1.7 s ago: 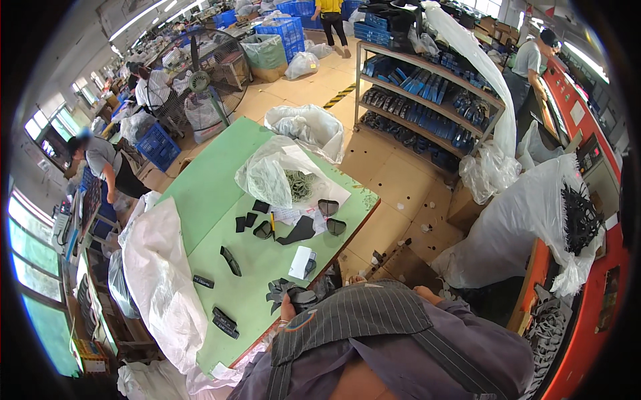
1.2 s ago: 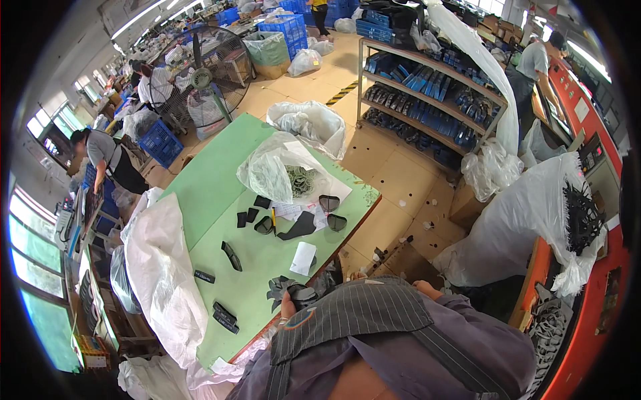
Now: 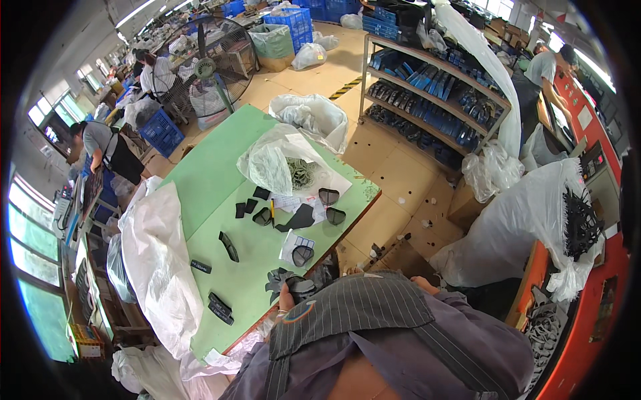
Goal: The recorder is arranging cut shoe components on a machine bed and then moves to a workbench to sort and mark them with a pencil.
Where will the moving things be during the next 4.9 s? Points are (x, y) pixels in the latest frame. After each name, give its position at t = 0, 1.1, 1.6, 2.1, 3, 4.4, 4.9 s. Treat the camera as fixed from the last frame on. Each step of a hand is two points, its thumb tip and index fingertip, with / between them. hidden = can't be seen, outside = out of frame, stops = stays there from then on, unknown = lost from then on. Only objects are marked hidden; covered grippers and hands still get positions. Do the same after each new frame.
tied bundle of black strips: (291, 285) (284, 292) (282, 292) (278, 291) (250, 276) stops
flat dark grey shoe piece: (299, 218) (299, 218) (299, 218) (299, 218) (299, 218) (266, 262) (273, 265)
left hand: (287, 280)/(296, 279) (273, 287)/(285, 283) (278, 288)/(287, 286) (272, 284)/(279, 283) (283, 243)/(273, 235) (267, 279)/(264, 276) (276, 279)/(273, 276)
right hand: (405, 287)/(407, 285) (406, 283)/(408, 281) (419, 278)/(420, 278) (411, 277)/(412, 277) (413, 290)/(415, 291) (274, 213)/(284, 209) (274, 217)/(281, 211)

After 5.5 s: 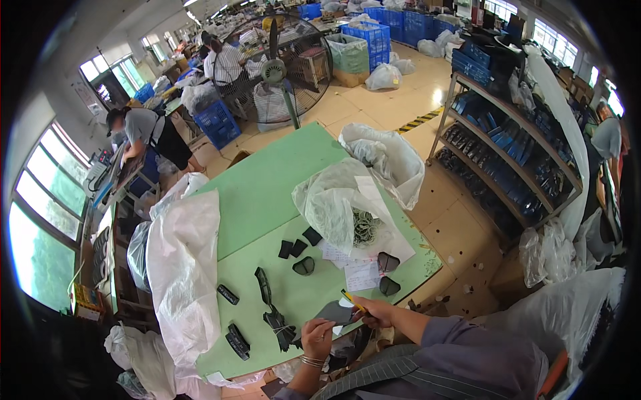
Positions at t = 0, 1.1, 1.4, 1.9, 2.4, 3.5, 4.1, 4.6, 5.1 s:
flat dark grey shoe piece: (334, 314) (333, 290) (328, 288) stops
yellow pen: (354, 302) (343, 279) (340, 278) (342, 279) (344, 278) (353, 278) (340, 287) (343, 283) (343, 280)
left hand: (330, 326)/(331, 324) (324, 310)/(322, 307) (327, 310)/(325, 299) stops
right hand: (353, 298)/(354, 311) (344, 290)/(350, 287) (341, 287)/(347, 282) (343, 288)/(351, 281) (344, 287)/(354, 281) (344, 277)/(348, 281) (332, 285)/(340, 288) (333, 283)/(340, 287) (334, 280)/(341, 285)

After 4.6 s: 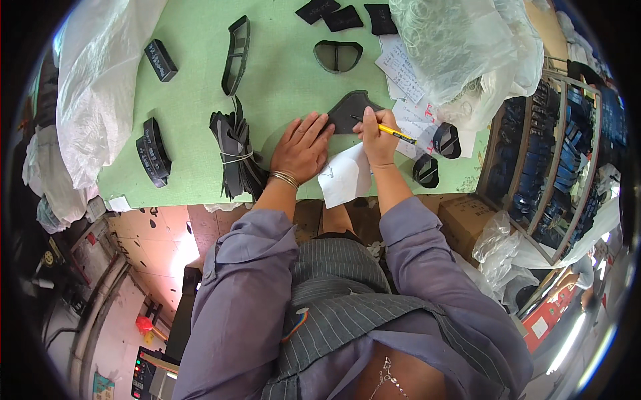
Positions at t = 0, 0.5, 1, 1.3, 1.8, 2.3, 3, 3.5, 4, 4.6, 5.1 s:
yellow pen: (388, 130) (391, 125) (387, 130) (386, 130) (390, 128) (403, 136) (378, 126) (372, 129) (371, 128) (378, 129) (379, 130)
right hand: (363, 110)/(367, 122) (367, 108)/(370, 120) (367, 109)/(371, 122) (367, 109)/(371, 121) (369, 106)/(372, 119) (380, 113)/(382, 127) (362, 109)/(369, 118) stops

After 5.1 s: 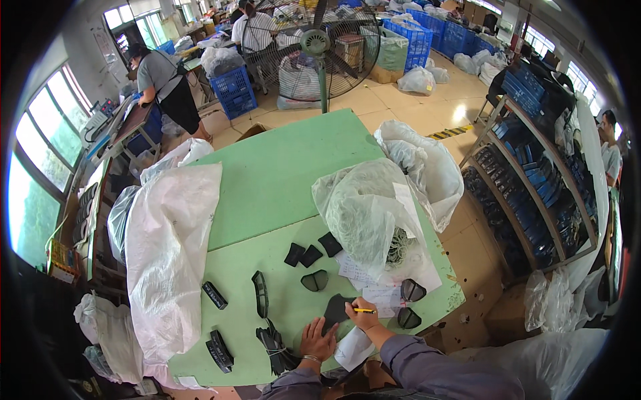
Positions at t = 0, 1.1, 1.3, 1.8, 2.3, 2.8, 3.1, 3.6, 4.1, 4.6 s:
yellow pen: (364, 310) (363, 311) (363, 310) (364, 310) (365, 308) (364, 324) stops
right hand: (346, 305)/(355, 307) (345, 305)/(354, 307) (346, 305)/(354, 307) (346, 304)/(355, 307) (348, 302)/(356, 305) (357, 315)/(357, 305) stops

